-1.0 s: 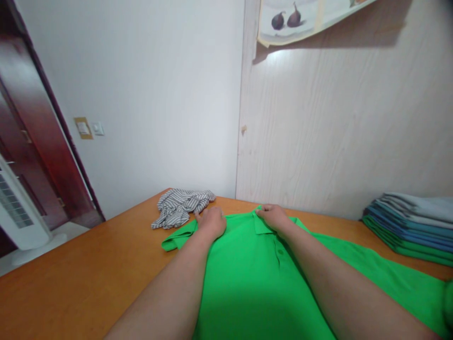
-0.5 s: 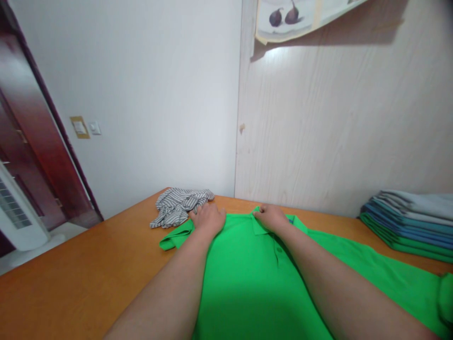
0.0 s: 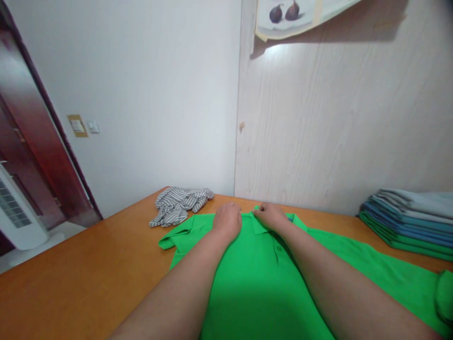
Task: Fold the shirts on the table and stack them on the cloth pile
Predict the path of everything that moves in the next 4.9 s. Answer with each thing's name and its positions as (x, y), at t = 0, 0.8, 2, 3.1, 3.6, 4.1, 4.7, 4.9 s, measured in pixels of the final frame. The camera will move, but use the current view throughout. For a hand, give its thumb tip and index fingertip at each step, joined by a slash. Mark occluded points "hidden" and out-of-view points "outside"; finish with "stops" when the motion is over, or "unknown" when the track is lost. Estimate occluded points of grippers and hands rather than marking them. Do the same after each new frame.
green polo shirt: (265, 297) (276, 303) (271, 307) (277, 316) (282, 325) (278, 313) stops
left hand: (238, 214)/(238, 214) (279, 233)/(279, 228) (295, 254)/(293, 240) (294, 253)/(290, 238) (294, 251)/(291, 235) (264, 231)/(266, 232) (270, 233)/(270, 231) (275, 236)/(272, 231)
right hand: (255, 211)/(260, 216) (289, 208)/(296, 215) (327, 198)/(326, 202) (374, 266)/(371, 252) (336, 255)/(335, 245) (288, 248)/(291, 234) (286, 250)/(290, 233) (282, 255)/(284, 237)

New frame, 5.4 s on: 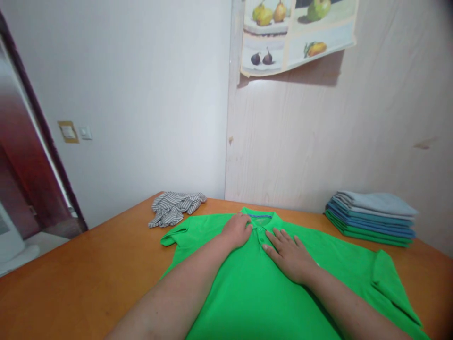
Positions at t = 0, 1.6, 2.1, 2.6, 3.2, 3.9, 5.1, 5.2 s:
green polo shirt: (258, 295) (254, 297) (251, 299) (250, 298) (248, 302) (249, 305) (251, 301) (251, 300)
left hand: (249, 225)/(249, 223) (211, 219)/(211, 215) (177, 240)/(177, 233) (172, 203)/(174, 206) (205, 204)/(205, 207) (195, 257)/(189, 260) (229, 248)/(227, 236) (229, 245)/(227, 234)

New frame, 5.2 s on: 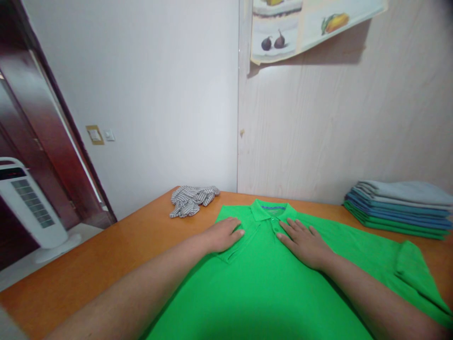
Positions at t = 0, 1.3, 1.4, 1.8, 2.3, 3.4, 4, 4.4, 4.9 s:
green polo shirt: (268, 283) (268, 284) (268, 283) (268, 282) (274, 281) (283, 290) (276, 290) (276, 292) (287, 299)
left hand: (245, 233)/(242, 224) (253, 222)/(241, 211) (256, 223)/(246, 211) (259, 228)/(250, 215) (279, 229)/(276, 219) (305, 250)/(286, 228) (304, 249)/(285, 228) unknown

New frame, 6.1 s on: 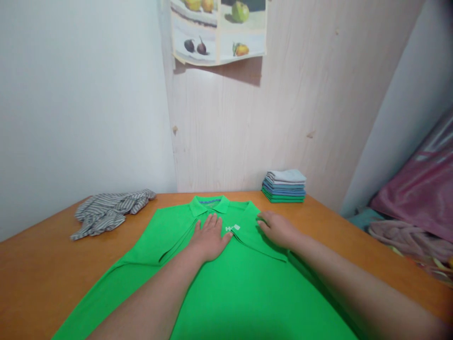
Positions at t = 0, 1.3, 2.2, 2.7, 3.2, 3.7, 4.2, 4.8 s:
green polo shirt: (216, 281) (217, 274) (214, 269) (212, 256) (215, 259) (226, 269) (235, 275) (220, 291)
left hand: (232, 233)/(221, 220) (234, 233)/(223, 220) (190, 233)/(180, 223) (194, 220)/(183, 211) (194, 219)/(188, 213) (229, 240)/(227, 228) (236, 281)/(228, 255) outside/(141, 292)
right hand: (259, 222)/(258, 219) (238, 217)/(246, 208) (241, 228)/(248, 217) (239, 215)/(246, 207) unknown

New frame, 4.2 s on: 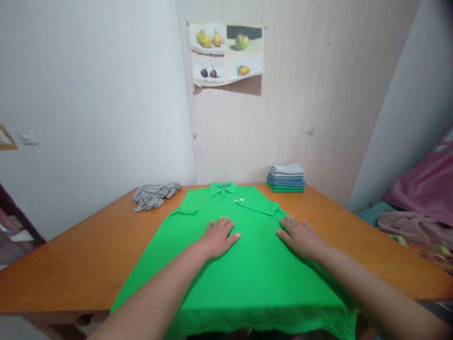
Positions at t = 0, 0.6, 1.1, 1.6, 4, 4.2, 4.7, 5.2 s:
green polo shirt: (239, 238) (228, 244) (225, 248) (226, 249) (226, 246) (227, 227) (229, 220) (231, 227)
left hand: (239, 237)/(234, 225) (183, 259)/(179, 241) (177, 256)/(177, 252) (163, 259)/(166, 253) (63, 216)/(79, 203) (106, 184)/(113, 177) (168, 172)/(167, 171) (177, 186)/(177, 185)
right hand: (277, 233)/(279, 223) (275, 253)/(277, 235) (273, 255)/(275, 237) (295, 260)/(290, 249) (370, 177)/(354, 177) (345, 165)/(333, 166) (289, 168)/(286, 169) (276, 184)/(276, 184)

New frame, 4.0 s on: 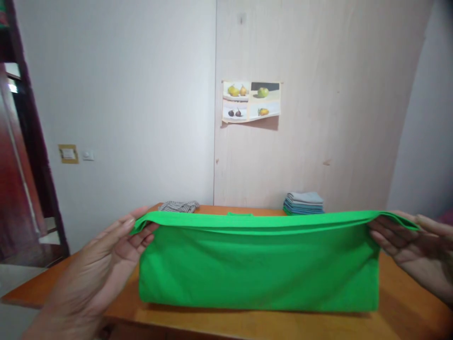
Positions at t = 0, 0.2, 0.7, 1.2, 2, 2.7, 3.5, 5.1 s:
green polo shirt: (258, 264) (256, 247) (250, 242) (250, 251) (247, 251) (247, 253) (245, 256) (246, 243)
left hand: (139, 220)/(146, 212) (162, 198)/(166, 193) (196, 190)/(196, 189) (200, 203)/(200, 203) (234, 216)/(236, 214) (242, 223)/(232, 216) (241, 224)/(233, 216) (207, 245)/(202, 236)
right hand: (399, 212)/(381, 211) (370, 198)/(357, 198) (310, 196)/(306, 196) (296, 210)/(295, 210) (260, 214)/(259, 215) (245, 224)/(250, 218) (274, 223)/(281, 221) unknown

